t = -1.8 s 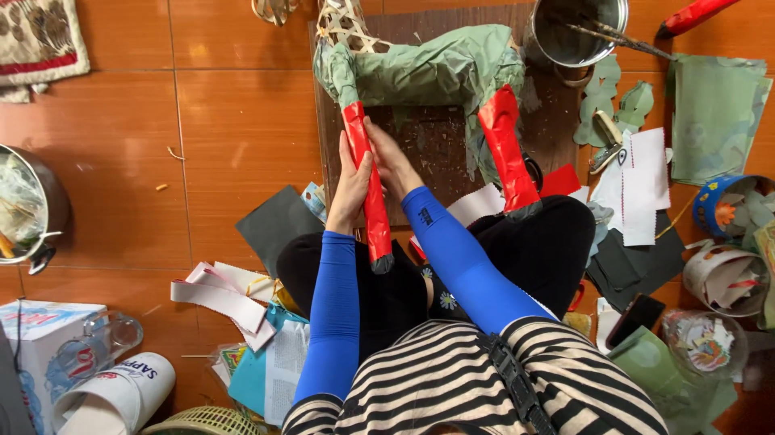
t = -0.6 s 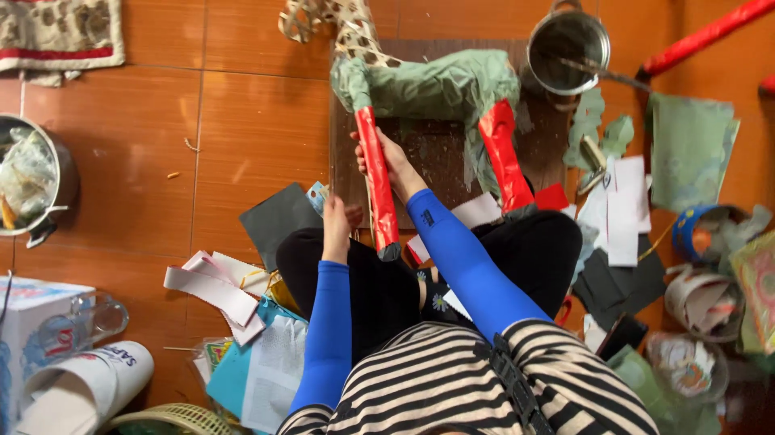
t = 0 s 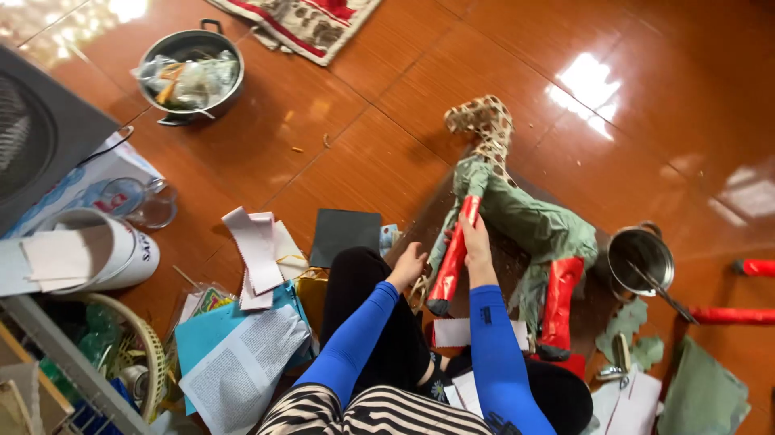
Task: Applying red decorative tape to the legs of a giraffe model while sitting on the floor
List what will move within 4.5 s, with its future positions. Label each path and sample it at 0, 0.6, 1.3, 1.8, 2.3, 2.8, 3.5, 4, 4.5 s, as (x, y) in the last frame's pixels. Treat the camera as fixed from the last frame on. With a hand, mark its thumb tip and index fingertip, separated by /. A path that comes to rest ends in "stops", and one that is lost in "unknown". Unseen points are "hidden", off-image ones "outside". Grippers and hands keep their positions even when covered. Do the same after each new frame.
paper-covered bamboo giraffe model: (523, 217) (517, 213) (521, 211) (533, 183) (506, 70) (446, 166) (449, 174) (468, 174) (457, 153)
left hand: (430, 251)/(423, 240) (432, 251)/(427, 245) (434, 254)/(430, 249) (446, 251)/(434, 241) (451, 214)/(463, 181) (474, 241)/(459, 224) (456, 255)/(457, 258) (460, 261)/(457, 252) (427, 243)/(431, 247)
right hand: (465, 210)/(472, 208) (459, 215)/(470, 208) (464, 225)/(462, 227) (498, 223)/(493, 212) (526, 271)/(526, 253) (526, 321)/(520, 314) outside outside (552, 407)/(551, 403)

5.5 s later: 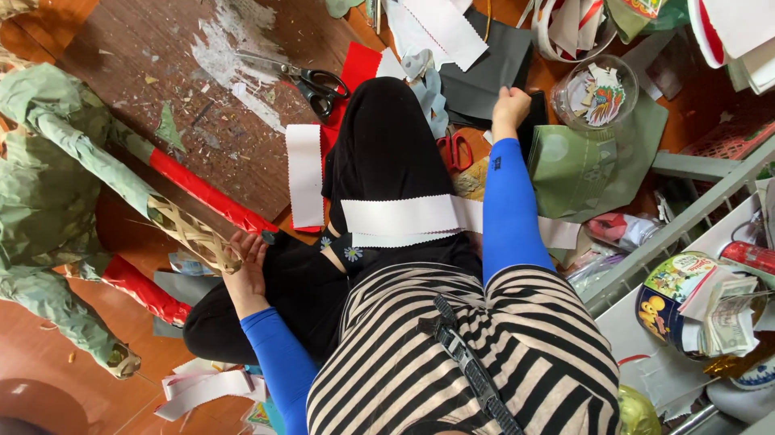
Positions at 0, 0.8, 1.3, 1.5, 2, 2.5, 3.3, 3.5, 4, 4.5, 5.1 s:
paper-covered bamboo giraffe model: (42, 175) (24, 175) outside outside outside outside outside outside outside outside outside
black paper sheet: (484, 75) (508, 73) (345, 109) (302, 131) (298, 133) (285, 154) (267, 185) (259, 181) (255, 189) (225, 181) (243, 178)
black paper sheet: (484, 75) (506, 74) (332, 121) (286, 143) (288, 141) (440, 31) (449, 58) stops
left hand: (229, 239)/(235, 231) (251, 227)/(235, 216) (320, 190)/(310, 166) (308, 175)/(310, 161) (301, 172)/(310, 169) (277, 179)/(276, 172) (251, 215)/(237, 206) (252, 212)/(242, 201) (246, 208)/(261, 185) (236, 178)/(232, 175) (226, 164)/(201, 159)
right hand: (501, 87)/(507, 89) (528, 74)/(537, 83) (346, 165)/(364, 165) (316, 194)/(323, 184) (315, 190)/(333, 179) (469, 63)/(483, 52) (301, 169)/(300, 157) (295, 160)/(288, 145) (283, 203)/(260, 197) (215, 160)/(217, 156) (219, 165)/(214, 153)

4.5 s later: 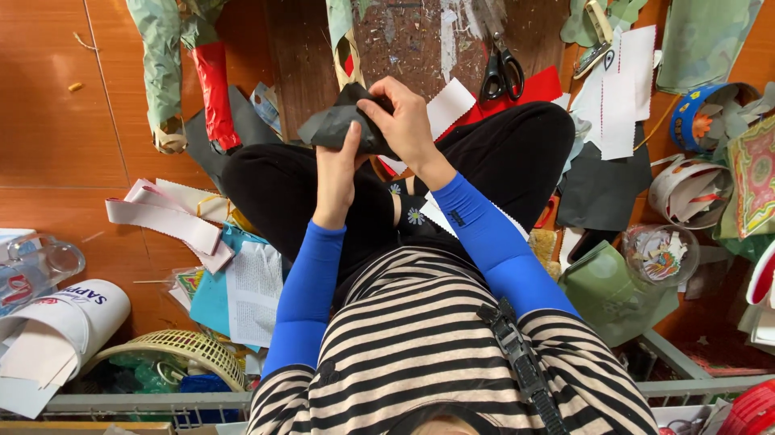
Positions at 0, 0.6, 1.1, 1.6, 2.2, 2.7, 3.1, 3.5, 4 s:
paper-covered bamboo giraffe model: (188, 24) (192, 25) (190, 37) (186, 44) (188, 43) (221, 0) (188, 10) (143, 21) (154, 3)
black paper sheet: (345, 124) (359, 133) (367, 143) (374, 139) (372, 128) (364, 150) (360, 153) (335, 156) (346, 157)
red tape strip with white backing: (446, 211) (446, 211) (446, 211) (446, 211) (446, 211) (446, 211) (446, 211) (388, 282) (432, 255)
left hand: (354, 129)/(344, 120) (357, 111)/(330, 85) (370, 107)/(346, 80) (371, 117)/(359, 97) (365, 104)/(360, 94) (375, 108)/(354, 93) (369, 119)/(348, 102) (343, 119)/(349, 129) (358, 123)/(353, 125)
right hand: (361, 105)/(367, 104) (358, 111)/(363, 99) (372, 113)/(362, 104) (389, 159)/(371, 160) (377, 135)/(377, 109) (365, 121)/(363, 115) (381, 147)/(365, 126) (419, 212)/(415, 181) (471, 142)/(468, 136)

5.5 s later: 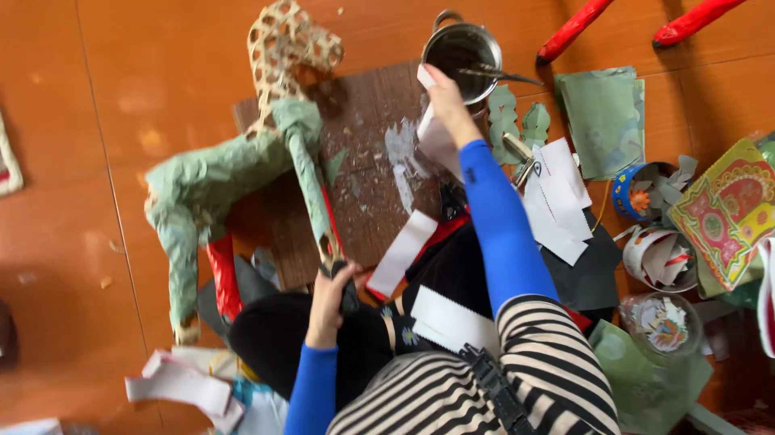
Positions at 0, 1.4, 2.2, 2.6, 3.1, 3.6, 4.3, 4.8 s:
paper-covered bamboo giraffe model: (230, 169) (250, 207) (250, 207) (244, 190) (196, 196) (196, 216) (207, 198) (208, 203)
black paper sheet: (340, 280) (367, 290) (367, 290) hidden hidden hidden (359, 292) (357, 299)
red tape strip with white backing: (436, 127) (432, 247) (439, 236) (437, 247) (388, 243) (389, 251) (374, 230) (290, 246)
left hand: (347, 264)/(346, 261) (334, 270)/(337, 272) (347, 272)/(335, 260) (378, 269)/(342, 254) (355, 256)/(330, 246) (328, 272)/(324, 258) (300, 290)/(313, 295) (289, 256)/(288, 254)
right hand: (433, 93)/(427, 66) (388, 279)/(381, 303) (384, 266)/(386, 258) (378, 271)/(380, 263) (327, 267)/(332, 260) (318, 256)/(328, 259) (323, 241)/(330, 243) (322, 246)/(332, 245)

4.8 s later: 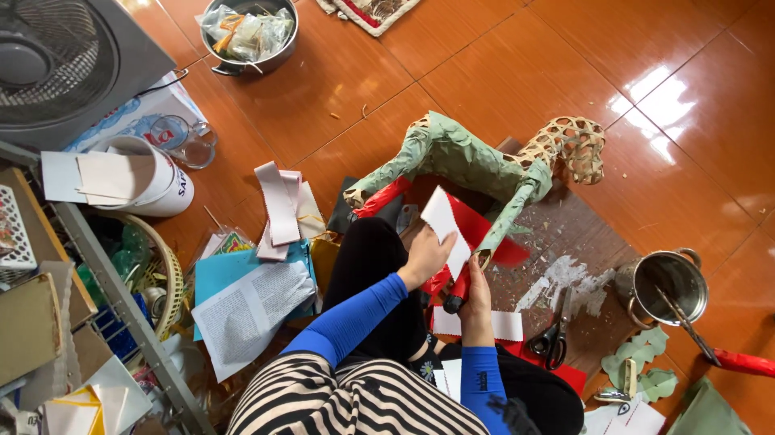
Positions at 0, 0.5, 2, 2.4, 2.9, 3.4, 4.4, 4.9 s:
black paper sheet: (452, 303) hidden (458, 308) (447, 305) (441, 302) (437, 317) (438, 305) (426, 307)
red tape strip with white backing: (458, 230) (509, 233) (473, 272) (492, 189) (507, 255) (509, 275) (515, 238) (487, 247)
left hand: (463, 232)/(450, 231) (526, 305)/(533, 260) (483, 295)/(472, 235) (527, 215)/(531, 184) (494, 271)/(488, 261) (477, 281)/(471, 261) (505, 252)/(506, 199) (475, 254)/(467, 232)
right hand: (475, 253)/(470, 261) (481, 274)/(486, 277) (478, 253)/(483, 260) (458, 265)/(489, 250) (511, 271)/(507, 273) (487, 275)/(494, 263) (496, 255)/(490, 250) (488, 237)/(482, 235)

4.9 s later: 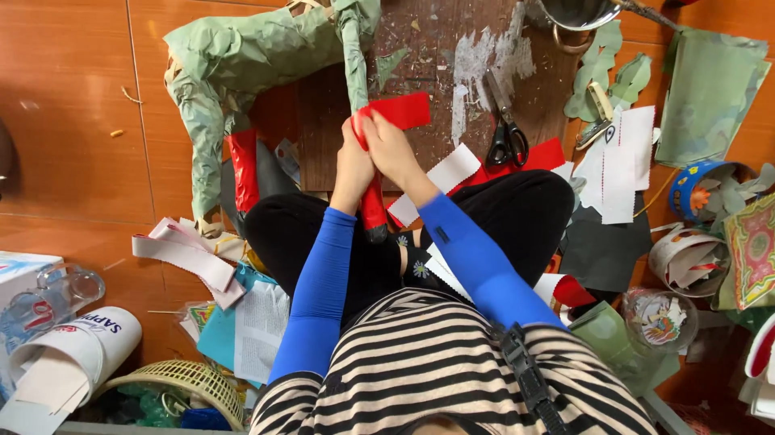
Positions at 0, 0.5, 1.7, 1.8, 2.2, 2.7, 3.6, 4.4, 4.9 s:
paper-covered bamboo giraffe model: (266, 51) (270, 50) (279, 39) (270, 42) (267, 46) (261, 58) (269, 62) (255, 58) (260, 60)
black paper sheet: (377, 234) (383, 240) (380, 244) (376, 248) (372, 247) (362, 252) (377, 249) stops
red tape strip with white backing: (381, 121) (359, 133) (367, 125) (368, 128) (367, 165) (361, 173) (366, 156) (361, 165) (362, 158)
thin glue stick: hidden hidden hidden hidden outside (601, 50) (379, 113) (580, 41) (581, 33)
left hand: (377, 138)/(353, 120) (363, 126)/(298, 76) (370, 99)/(312, 60) (345, 81)/(301, 40) (362, 94)/(337, 55) (351, 95)/(352, 63) (335, 93)/(331, 68) (357, 101)/(332, 53) (319, 81)/(327, 60)
right hand: (370, 116)/(367, 113) (358, 90)/(353, 95) (356, 60)/(350, 64) (362, 58)/(355, 65) (615, 2)/outside (586, 66)/(583, 59) (407, 146)/(401, 130) (580, 41)/(569, 29) (366, 76)/(372, 88)

